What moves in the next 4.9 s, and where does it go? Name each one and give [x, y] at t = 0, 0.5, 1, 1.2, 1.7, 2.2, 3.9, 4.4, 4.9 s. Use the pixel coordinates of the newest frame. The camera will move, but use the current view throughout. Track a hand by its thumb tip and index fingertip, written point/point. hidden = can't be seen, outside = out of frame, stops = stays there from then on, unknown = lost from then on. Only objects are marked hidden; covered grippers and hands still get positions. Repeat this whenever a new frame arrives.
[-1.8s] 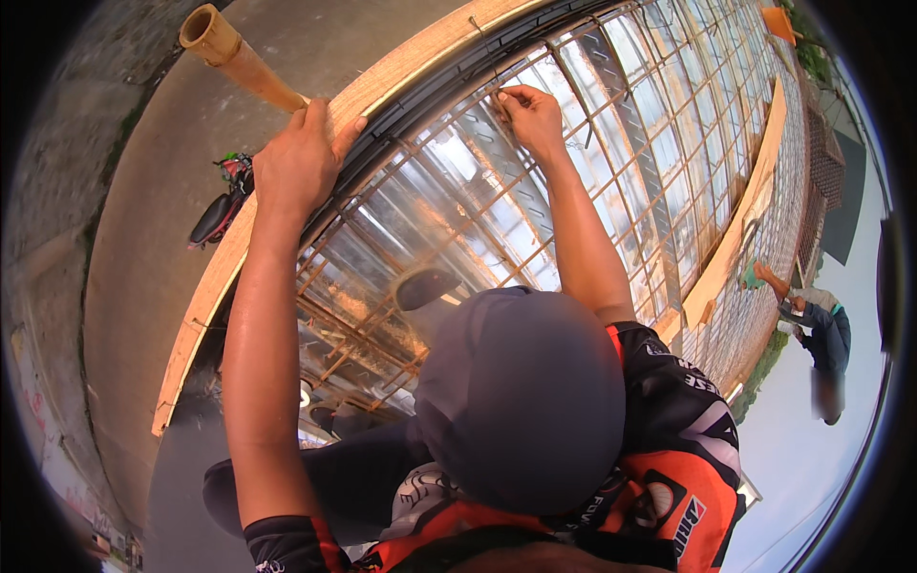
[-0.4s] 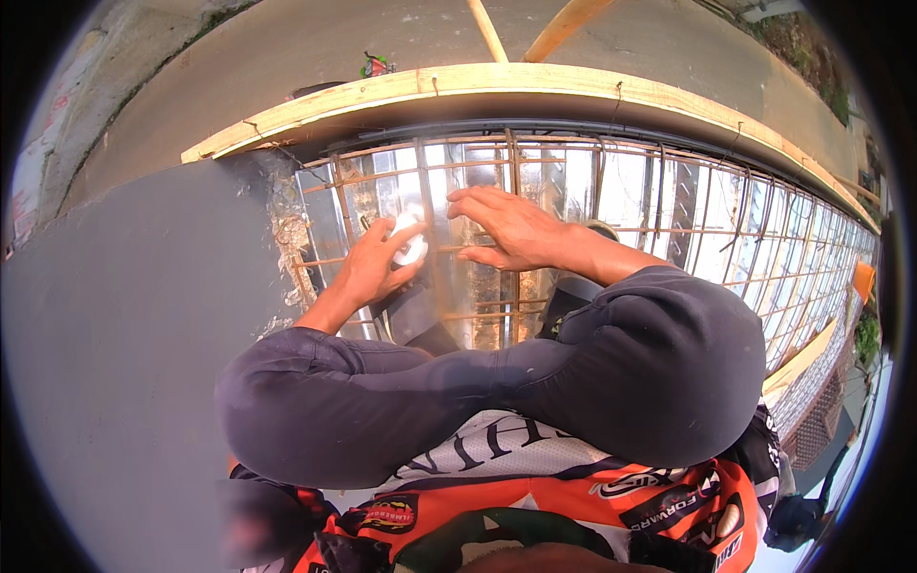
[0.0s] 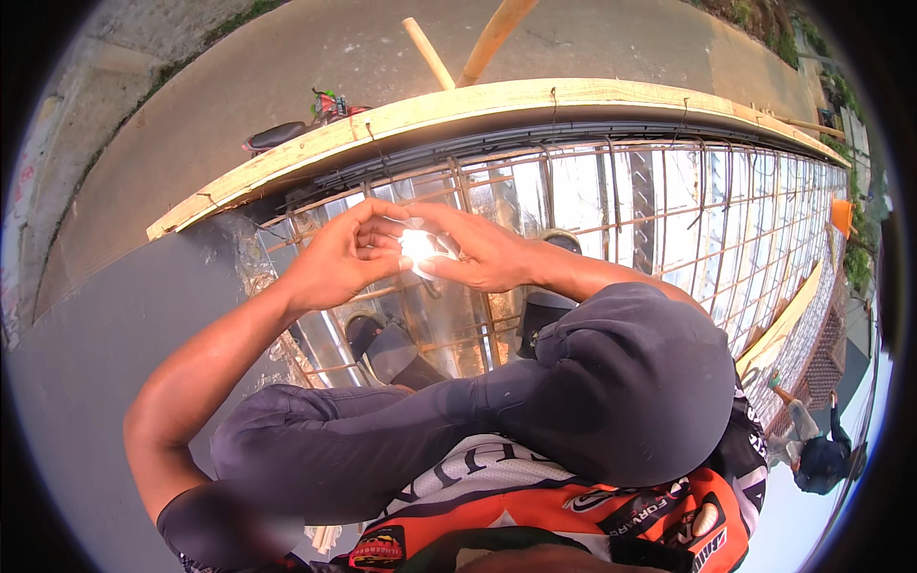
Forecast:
white tape measure: [420, 248] [508, 246] [534, 254] [540, 265] [549, 244] [561, 250] [564, 247] [603, 288] [590, 269]
left hand: [415, 267]/[407, 222] [484, 236]/[478, 245] [518, 239]/[513, 245] [524, 250]/[519, 252] [533, 233]/[529, 238] [548, 220]/[550, 222] [514, 175]/[507, 191] [488, 163]/[489, 167] [447, 185]/[450, 190]
right hand: [429, 272]/[414, 209] [494, 262]/[500, 217] [520, 275]/[531, 228] [526, 284]/[534, 240] [532, 244]/[539, 227] [563, 241]/[565, 220] [548, 253]/[546, 234] [604, 264]/[599, 272] [596, 247]/[594, 257]

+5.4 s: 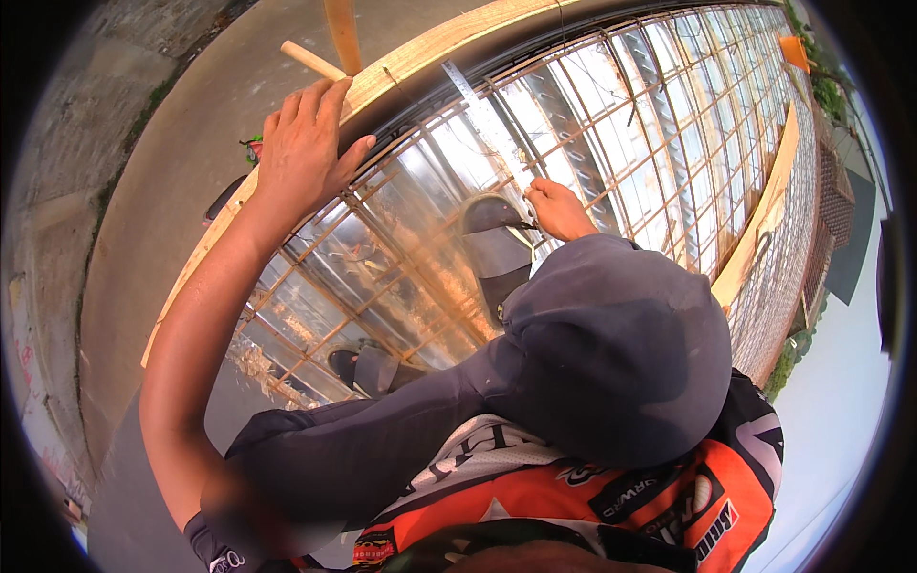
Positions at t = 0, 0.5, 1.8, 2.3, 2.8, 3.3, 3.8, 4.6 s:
left hand: [367, 129]/[346, 76] [393, 100]/[356, 71] [390, 103]/[357, 73] [398, 89]/[350, 77] [406, 102]/[351, 79] [404, 103]/[352, 72] [403, 105]/[348, 87] [396, 105]/[346, 89]

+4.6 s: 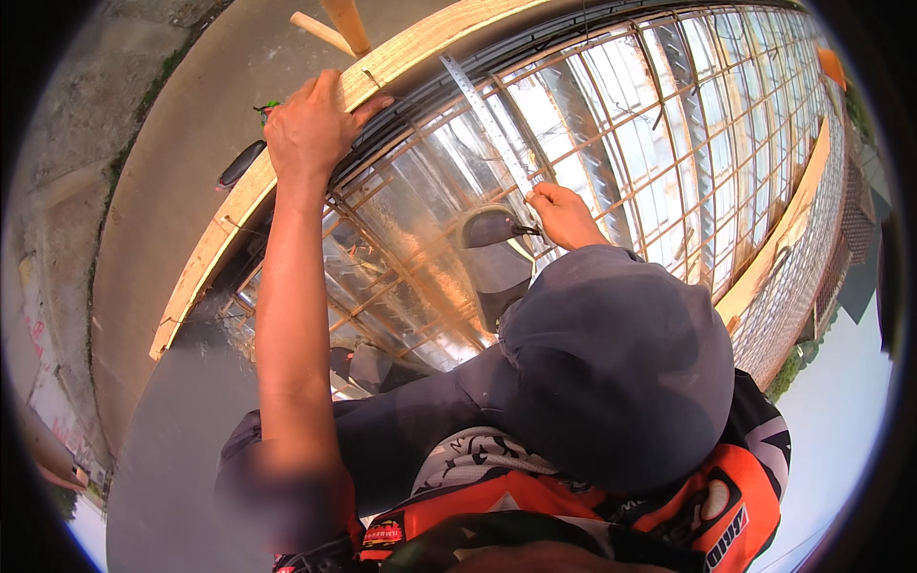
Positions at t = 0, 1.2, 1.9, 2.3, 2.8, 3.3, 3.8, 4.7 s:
white tape measure: [534, 211] [582, 215] [541, 213] stops
thin tie wire: hidden hidden hidden [468, 158] [437, 133] [433, 123] [429, 130] [433, 108]
left hand: [393, 105]/[339, 86] [476, 156]/[462, 166] [494, 187]/[479, 186] [478, 181]/[470, 173] [432, 146]/[420, 133] [414, 94]/[422, 106] [424, 114]/[424, 115] [423, 106]/[430, 116]
right hand: [532, 196]/[537, 207] [578, 200]/[575, 209] [568, 187]/[580, 193] [462, 144]/[473, 160] [455, 141]/[453, 144] [457, 145]/[444, 132] [456, 151]/[442, 143] [444, 106]/[448, 99]

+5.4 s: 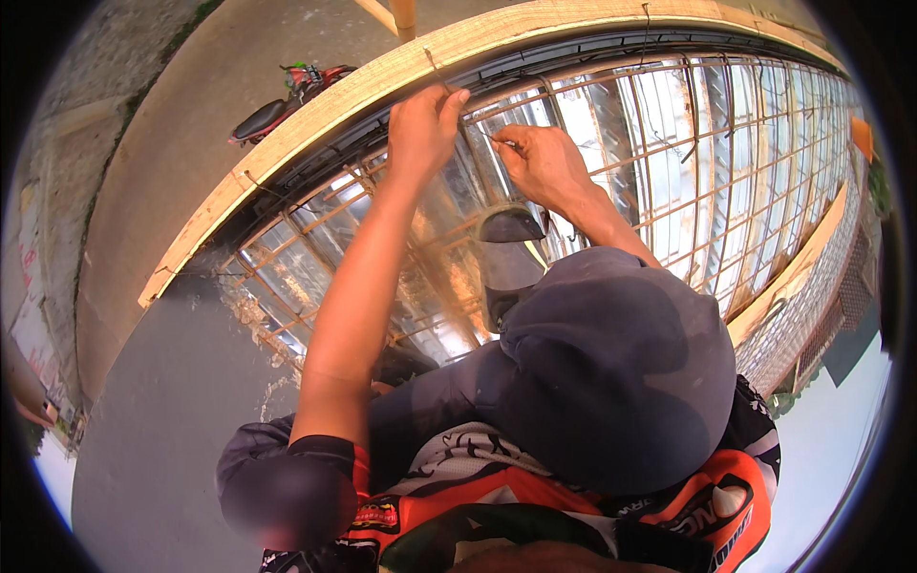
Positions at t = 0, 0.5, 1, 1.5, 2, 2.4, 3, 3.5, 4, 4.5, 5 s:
white tape measure: [560, 226] [560, 226] [560, 226] [560, 226] [560, 226] [560, 226] [560, 226] [553, 221] [569, 226] [587, 149] [574, 148]
thin tie wire: [480, 126] [476, 132] [484, 127] [481, 130] [484, 96] [477, 90] [464, 112] [439, 103] [443, 82] hidden hidden
left hand: [465, 94]/[453, 97] [473, 95]/[455, 101] [470, 104]/[457, 106] [471, 100]/[462, 87] [466, 110]/[469, 99] [466, 114]/[473, 105] [456, 123]/[449, 115] [433, 135]/[439, 123] [447, 141]/[442, 140] [491, 166]/[474, 144] [516, 162]/[491, 134]
right hand: [497, 146]/[496, 139] [495, 163]/[493, 157] [508, 157]/[503, 147] [505, 161]/[502, 156] [499, 87]/[498, 82] [478, 85]/[493, 75] [574, 160]/[573, 150] [555, 242]/[570, 217] [575, 243]/[575, 224] [591, 163]/[571, 124] [580, 140]/[562, 131]

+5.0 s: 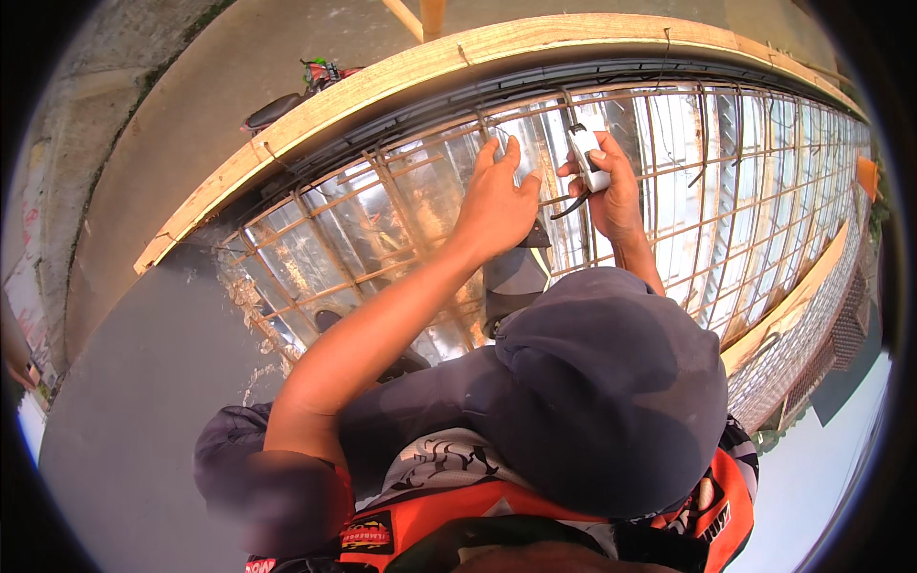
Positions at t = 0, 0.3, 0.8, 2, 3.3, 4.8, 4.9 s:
white tape measure: [587, 158] [534, 159] [568, 271] [558, 241] [565, 243] stops
left hand: [530, 166]/[507, 138] [524, 155]/[519, 144] [477, 95]/[476, 115] [487, 117]/[468, 110] [507, 130]/[507, 126] [474, 102]/[490, 84] [475, 102]/[493, 83]
right hand: [595, 150]/[577, 140] [531, 168]/[532, 151] [574, 263]/[569, 256] [555, 235]/[558, 240] [559, 236]/[562, 233] [536, 68]/[547, 79] [535, 69]/[545, 80]

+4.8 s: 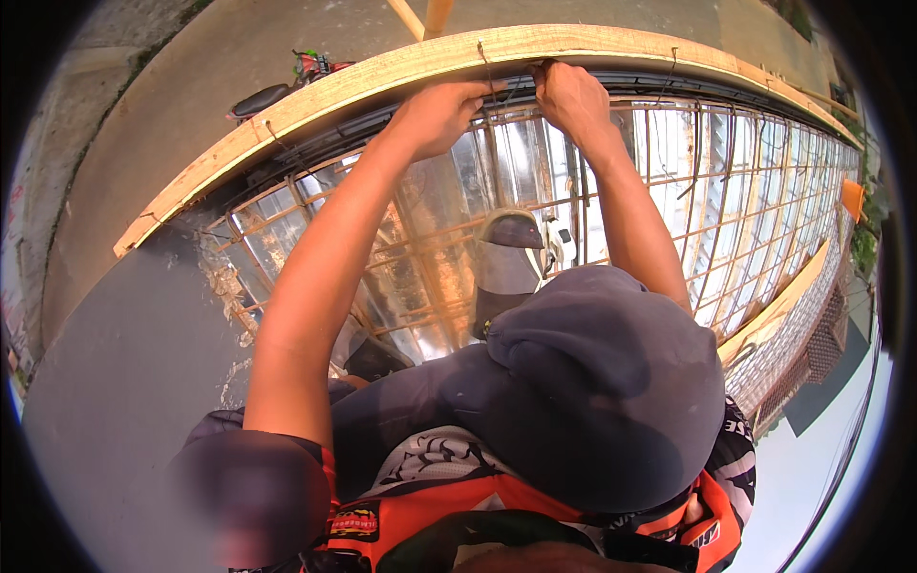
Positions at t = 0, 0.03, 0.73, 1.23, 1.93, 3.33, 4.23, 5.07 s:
thin tie wire: [516, 79] [515, 79] [499, 95] [489, 112] [479, 61] [484, 43] [498, 58] [480, 48]
left hand: [480, 102]/[497, 86] [481, 102]/[500, 85] [462, 116]/[458, 107] [467, 134]/[462, 123] [477, 33]/[475, 27] [452, 56]/[448, 73] [281, 222]/[296, 198] [285, 206]/[298, 181]
right hand: [542, 75]/[551, 86] [541, 76]/[549, 87] [524, 84]/[545, 75] [494, 128]/[498, 107] [489, 85]/[494, 69] [502, 29]/[501, 25] [521, 62]/[521, 50] [489, 68]/[487, 63]

